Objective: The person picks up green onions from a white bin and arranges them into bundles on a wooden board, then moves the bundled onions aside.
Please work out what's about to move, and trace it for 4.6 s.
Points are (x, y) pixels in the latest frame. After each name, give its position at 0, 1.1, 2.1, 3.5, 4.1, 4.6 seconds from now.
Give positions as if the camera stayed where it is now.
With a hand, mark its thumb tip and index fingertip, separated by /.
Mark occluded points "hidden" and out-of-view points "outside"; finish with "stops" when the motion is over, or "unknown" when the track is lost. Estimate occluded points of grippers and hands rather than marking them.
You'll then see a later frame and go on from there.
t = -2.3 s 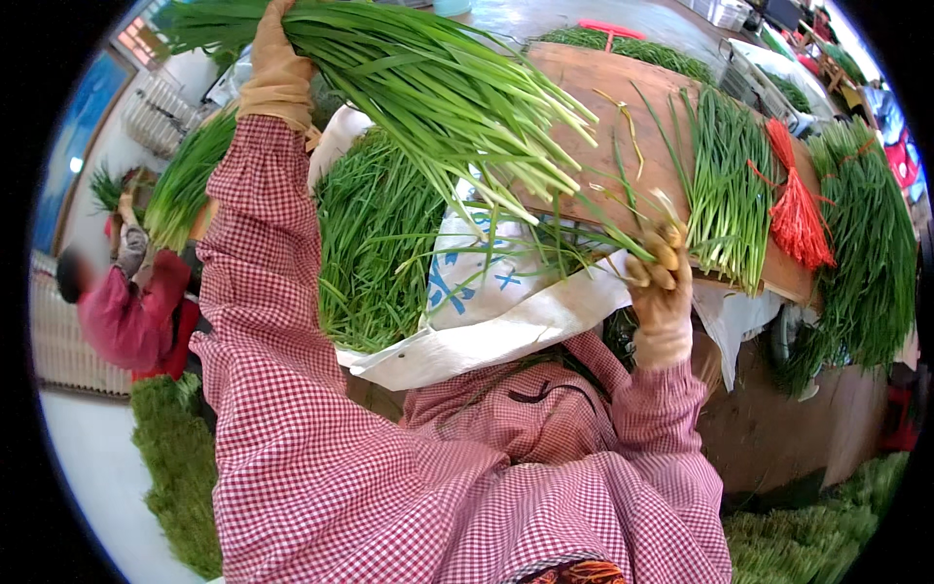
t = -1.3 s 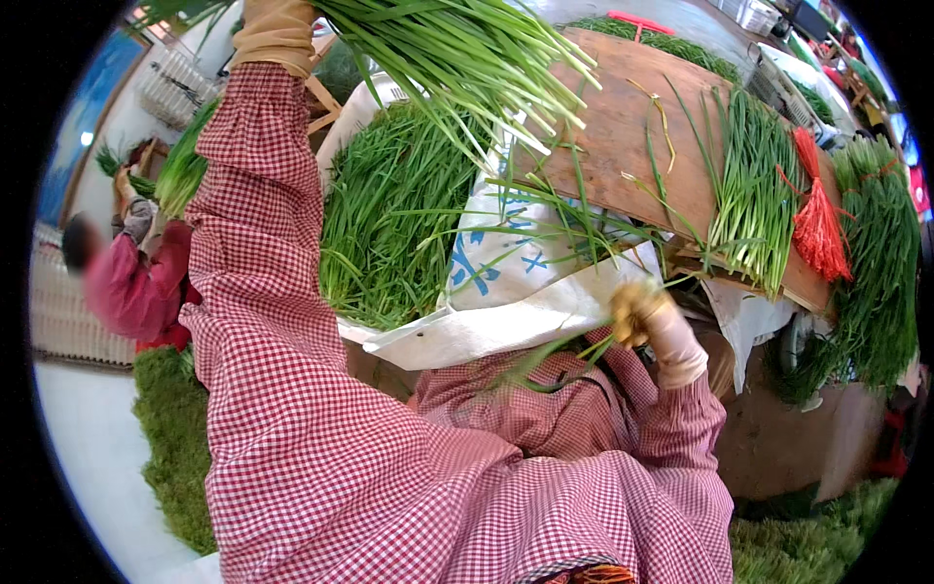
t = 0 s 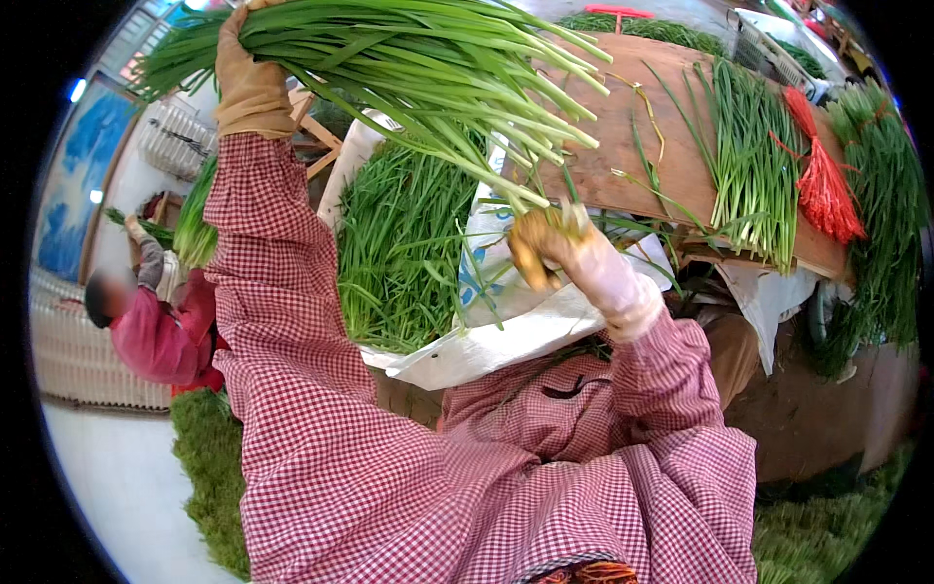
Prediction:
large bunch of green onions: (401, 66) (446, 81) (422, 66) (287, 157) (450, 128) (467, 173)
left hand: (235, 18)/(246, 10) (259, 17)/(276, 9) (223, 35)/(236, 26) (169, 176)/(181, 149) (249, 74)/(277, 50) (290, 130)/(302, 127)
right hand: (520, 243)/(514, 257) (544, 184)/(540, 145) (622, 173)/(566, 151) (513, 182)/(514, 166) (677, 247)/(685, 207) (640, 374)/(646, 356)

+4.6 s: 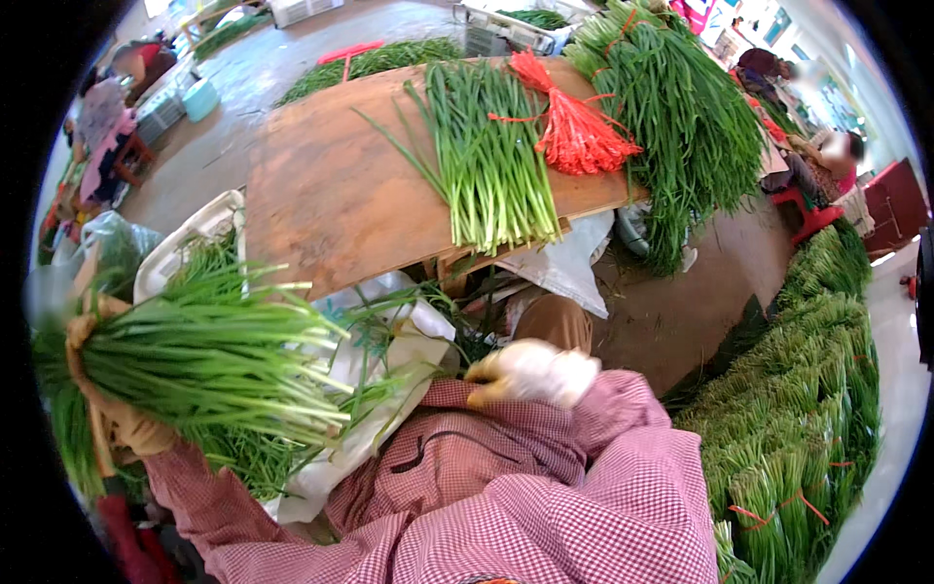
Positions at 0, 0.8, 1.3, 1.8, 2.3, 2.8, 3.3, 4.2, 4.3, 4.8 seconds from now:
large bunch of green onions: (190, 355) (234, 350) (253, 337) (231, 317) (174, 366) (293, 216) (349, 202) (339, 185) stops
small bunch of green onions: (486, 153) (486, 153) (486, 153) (489, 132) (513, 132) stops
bundle of red ties: (572, 123) (578, 127) (613, 130) (602, 122) stops
left hand: (80, 346)/(87, 340) (113, 376)/(122, 346) (122, 338)/(129, 332) (100, 318)/(111, 316) (74, 349)/(86, 328) (163, 97)/(176, 104) (212, 231)/(214, 218) (353, 221)/(319, 176) (332, 236)/(303, 189) (327, 227)/(283, 202)
right hand: (476, 405)/(476, 381) (566, 137)/(596, 109) (598, 138)/(616, 117) (480, 211)/(468, 174) (332, 191)/(326, 165) (440, 176)/(392, 210) (449, 188)/(443, 175) (389, 232)/(391, 165) (418, 208)/(413, 157) (443, 186)/(475, 147)

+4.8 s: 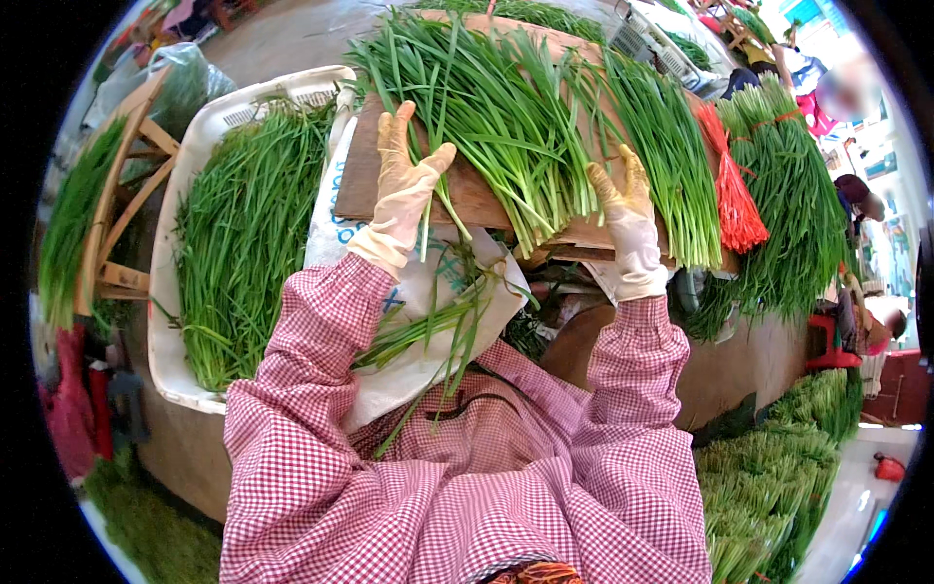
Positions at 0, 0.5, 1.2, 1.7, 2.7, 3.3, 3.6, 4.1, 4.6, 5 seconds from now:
large bunch of green onions: (489, 124) (498, 117) (480, 122) (437, 133) (460, 137) (445, 132) (454, 126) (479, 127) (475, 117) (467, 130)
left hand: (452, 153)/(412, 106) (481, 148)/(441, 108) (504, 144)/(437, 99) (410, 165)/(397, 143) (426, 156)/(424, 136) (426, 158)/(362, 113) (427, 150)/(382, 104) (456, 144)/(427, 105) (462, 181)/(426, 110) (414, 172)/(376, 111)
right hand: (586, 173)/(622, 150) (508, 214)/(509, 196) (537, 157)/(549, 137) (547, 181)/(565, 159) (513, 180)/(553, 137) (548, 174)/(583, 136) (576, 175)/(604, 157) (520, 170)/(553, 138) (493, 214)/(501, 165) (527, 203)/(551, 158)

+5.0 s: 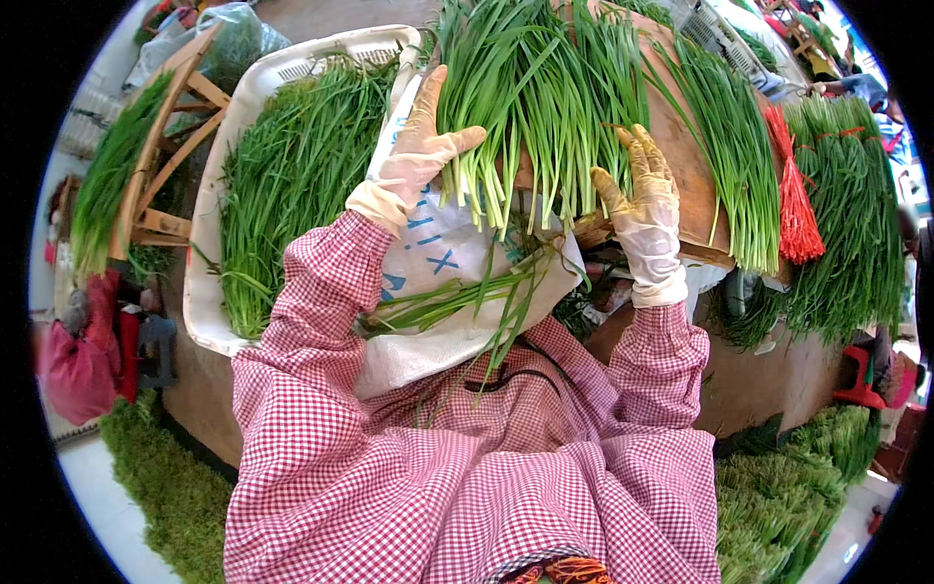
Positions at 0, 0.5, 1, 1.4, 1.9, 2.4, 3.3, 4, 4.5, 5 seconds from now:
large bunch of green onions: (537, 95) (557, 93) stops
left hand: (479, 133)/(442, 69) (489, 126)/(465, 78) (501, 146)/(527, 105) (497, 143)/(524, 106) (502, 146)/(530, 108) (511, 147)/(536, 99) (513, 157)/(537, 112) (497, 154)/(534, 113) (531, 159)/(557, 110) (515, 178)/(539, 112)
right hand: (593, 176)/(622, 133) (615, 235)/(624, 207) (539, 185)/(546, 137) (523, 187)/(526, 148) (510, 192)/(510, 178) (532, 216)/(524, 189) (530, 185)/(523, 167) (504, 269)/(502, 261) (521, 336)/(530, 320) (542, 228)/(563, 220)

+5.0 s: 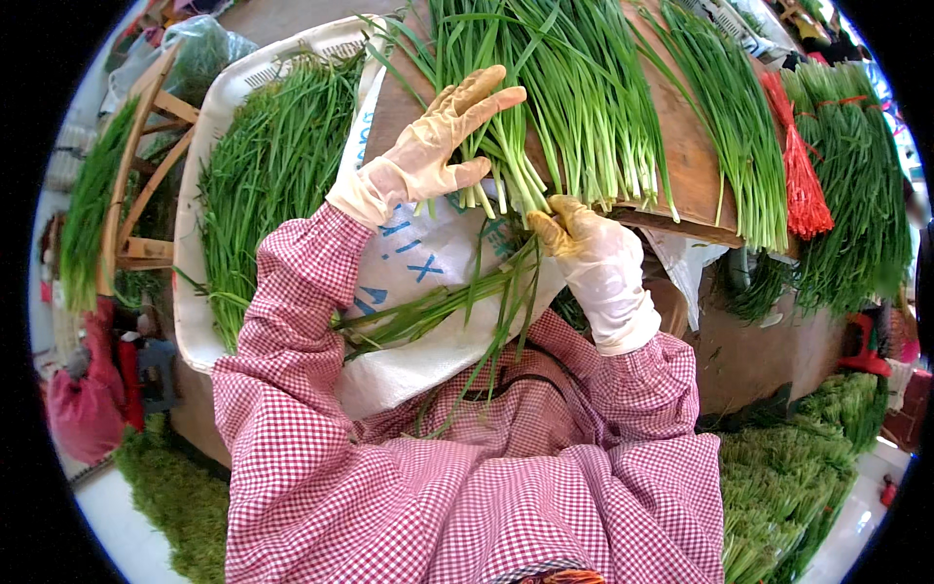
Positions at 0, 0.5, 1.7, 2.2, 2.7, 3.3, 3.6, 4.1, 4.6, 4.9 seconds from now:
large bunch of green onions: (540, 80) (537, 73) (526, 56) stops
single green onion stalk: hidden hidden hidden hidden hidden (671, 441) (666, 359) (676, 299) (680, 244) (674, 189)
left hand: (499, 168)/(520, 94) (487, 150)/(525, 109) (530, 131)/(588, 113) (528, 132)/(588, 114) (532, 129)/(589, 111) (524, 121)/(588, 106) (553, 131)/(614, 129) (532, 125)/(588, 105) (575, 133)/(633, 122) (563, 126)/(618, 112)
right hand: (533, 222)/(555, 209) (481, 228)/(489, 240) (579, 197)/(597, 186) (688, 507)/(686, 462) (577, 196)/(562, 177) (738, 323)/(714, 314) (646, 284)/(632, 268) (602, 262)/(584, 252) (664, 247)/(654, 229) (653, 193)/(668, 175)

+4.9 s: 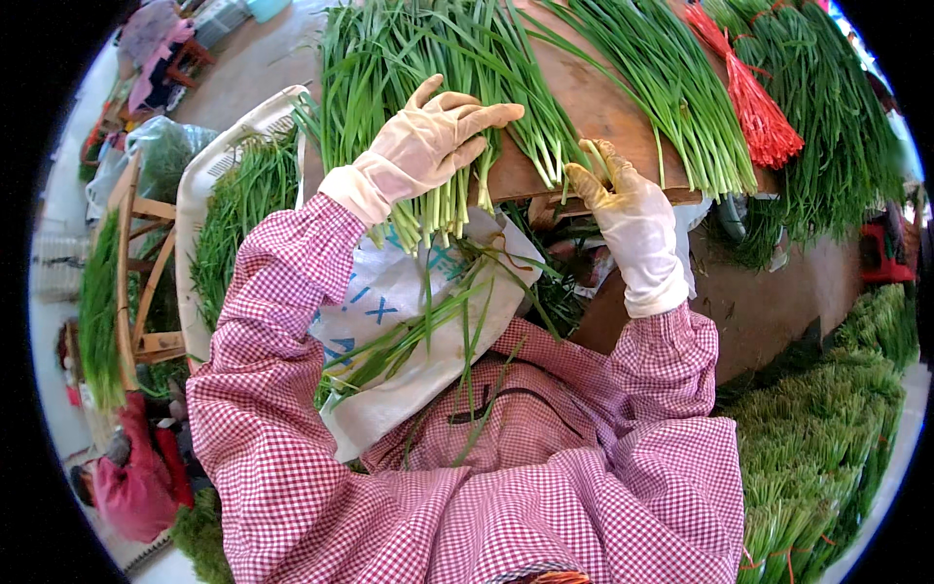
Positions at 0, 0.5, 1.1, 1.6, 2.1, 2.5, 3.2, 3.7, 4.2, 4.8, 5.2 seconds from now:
large bunch of green onions: (423, 76) (423, 76) (423, 76) (423, 76) (423, 76) (423, 76) (423, 76) (432, 85) (417, 95) stops
single green onion stalk: (598, 164) (617, 223) (617, 191) (558, 304) (531, 241) (565, 292) (607, 294) hidden hidden hidden hidden
left hand: (470, 142)/(514, 108) (456, 144)/(505, 116) (473, 145)/(501, 134) (474, 144)/(510, 111) (486, 155)/(513, 126) (483, 152)/(507, 131) (513, 166)/(545, 148) (513, 183)/(531, 167) (513, 145)/(543, 114) stops
right hand: (576, 176)/(591, 151) (511, 170)/(511, 147) (510, 174)/(516, 162) (523, 258)/(530, 230) (504, 153)/(515, 145) (555, 263)/(548, 267) (599, 212)/(609, 207) (561, 199)/(574, 203) (566, 204)/(570, 193) (555, 174)/(551, 161) (563, 388)/(560, 375)

